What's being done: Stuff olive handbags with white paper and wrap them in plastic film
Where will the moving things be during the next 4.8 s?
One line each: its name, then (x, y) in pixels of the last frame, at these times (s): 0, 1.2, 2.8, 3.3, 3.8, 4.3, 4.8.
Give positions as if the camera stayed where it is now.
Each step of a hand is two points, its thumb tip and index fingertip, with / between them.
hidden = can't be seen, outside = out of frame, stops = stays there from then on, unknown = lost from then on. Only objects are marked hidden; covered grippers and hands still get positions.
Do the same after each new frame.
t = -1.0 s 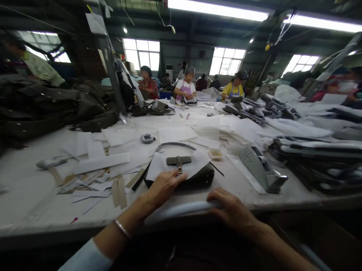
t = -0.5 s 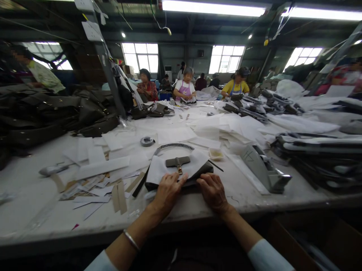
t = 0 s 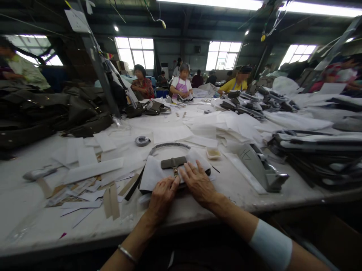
white foam strip: hidden hidden hidden (195, 142) (198, 125) (175, 170) (176, 170)
left hand: (173, 186)/(179, 178) (178, 185)/(182, 176) (183, 190)/(185, 183) (182, 187)/(185, 182) (181, 195)/(185, 181) stops
right hand: (184, 178)/(178, 169) (192, 180)/(183, 174) (200, 143)/(198, 141) (200, 145)/(199, 138) (208, 127)/(207, 125) (181, 174)/(173, 168) (178, 177)/(173, 170)

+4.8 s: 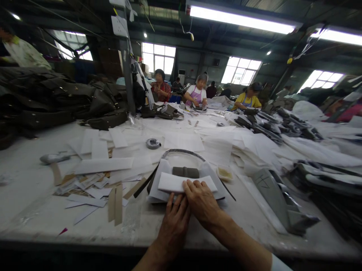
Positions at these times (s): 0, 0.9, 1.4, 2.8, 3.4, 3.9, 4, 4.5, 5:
left hand: (190, 215)/(195, 201) (192, 191)/(196, 179) (190, 200)/(200, 192) (191, 197)/(198, 188) (189, 206)/(198, 198) (190, 206)/(198, 196) (190, 205)/(198, 196) (189, 205)/(198, 197) (192, 207)/(199, 197)
right hand: (188, 192)/(183, 183) (191, 197)/(185, 185) (208, 200)/(199, 189) (196, 197)/(188, 182) (226, 179)/(224, 176) unknown

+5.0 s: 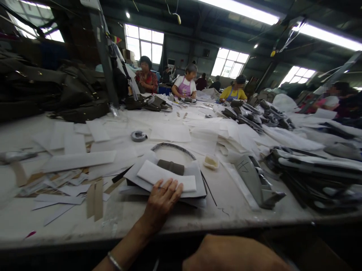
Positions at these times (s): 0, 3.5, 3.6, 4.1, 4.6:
long piece of clear tape: hidden (186, 176) (186, 176) (188, 193) (188, 188)
left hand: (176, 195)/(183, 186) (172, 187)/(181, 178) (172, 188)/(182, 179) (179, 197)/(188, 188) (179, 199)/(188, 190)
right hand: outside (186, 199)/(186, 200) (185, 201)/(187, 203) (184, 216)/(186, 222) (180, 166)/(177, 163)

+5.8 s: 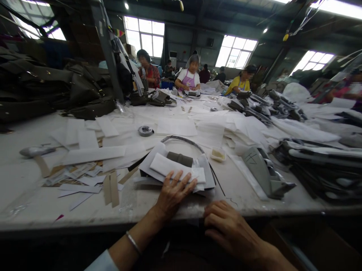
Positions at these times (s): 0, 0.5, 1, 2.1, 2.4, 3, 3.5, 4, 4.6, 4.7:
long piece of clear tape: (198, 184) (198, 186) (198, 189) (194, 176) (197, 176) (198, 178) (199, 185) (199, 185) (198, 184) (198, 182)
left hand: (189, 190)/(197, 182) (189, 190)/(197, 181) (189, 190)/(195, 182) (196, 183)/(195, 179) (195, 188)/(196, 181) (187, 188)/(197, 181) (195, 186)/(194, 185) (196, 191)/(202, 191) (197, 193)/(201, 191) (196, 194)/(200, 192)
right hand: (207, 228)/(204, 227) (199, 215)/(191, 217) (199, 224)/(198, 230) (197, 174)/(197, 178) (207, 189)/(205, 191) (205, 192)/(195, 192) (203, 206)/(197, 209) (200, 217)/(196, 221) (201, 214)/(201, 223) (200, 205)/(199, 213)

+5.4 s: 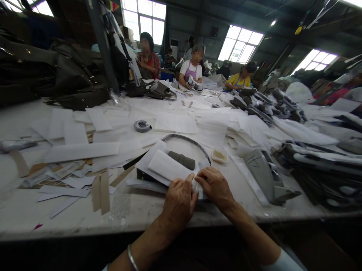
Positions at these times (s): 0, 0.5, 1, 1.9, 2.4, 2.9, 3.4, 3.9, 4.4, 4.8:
short piece of clear tape: hidden hidden hidden (279, 176) (298, 180) (292, 200) (231, 190) (195, 181) (195, 175) (198, 178)
left hand: (194, 190)/(196, 175) (198, 195)/(201, 192) (202, 200)/(204, 189) (199, 196)/(203, 188) (199, 196)/(204, 188) stops
right hand: (197, 176)/(198, 181) (197, 179)/(198, 182) (209, 172)/(209, 168) (284, 178)/(282, 182) (310, 186)/(308, 189) (294, 202)/(299, 209) (235, 189)/(236, 192) (197, 181)/(197, 179) (192, 170)/(189, 163) (197, 169)/(197, 172)

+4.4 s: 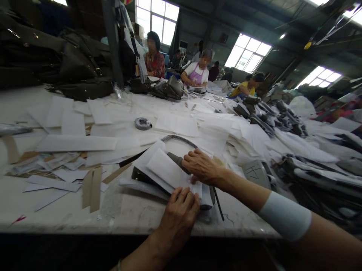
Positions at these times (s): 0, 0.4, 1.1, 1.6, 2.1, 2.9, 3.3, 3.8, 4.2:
olive handbag with white paper cover: (173, 170) (174, 173) (176, 175) (193, 180) stops
white foam strip: (147, 188) (147, 188) (147, 188) (173, 229) (164, 225) hidden hidden hidden hidden
white foam strip: (172, 171) (173, 173) (172, 173) (197, 180) (195, 182) stops
left hand: (196, 205)/(200, 196) (197, 205)/(200, 195) (154, 170)/(157, 160) (182, 208)/(174, 192) (171, 202)/(170, 189) (172, 210)/(180, 200) (172, 210)/(178, 208) (170, 208)/(180, 199) (170, 207)/(178, 200)
right hand: (189, 175)/(187, 167) (194, 174)/(195, 177) (189, 193)/(184, 182) (181, 195)/(177, 176) (171, 201)/(174, 177) (176, 204)/(177, 183) (179, 223)/(176, 188) (182, 208)/(176, 187) (190, 201)/(176, 189)

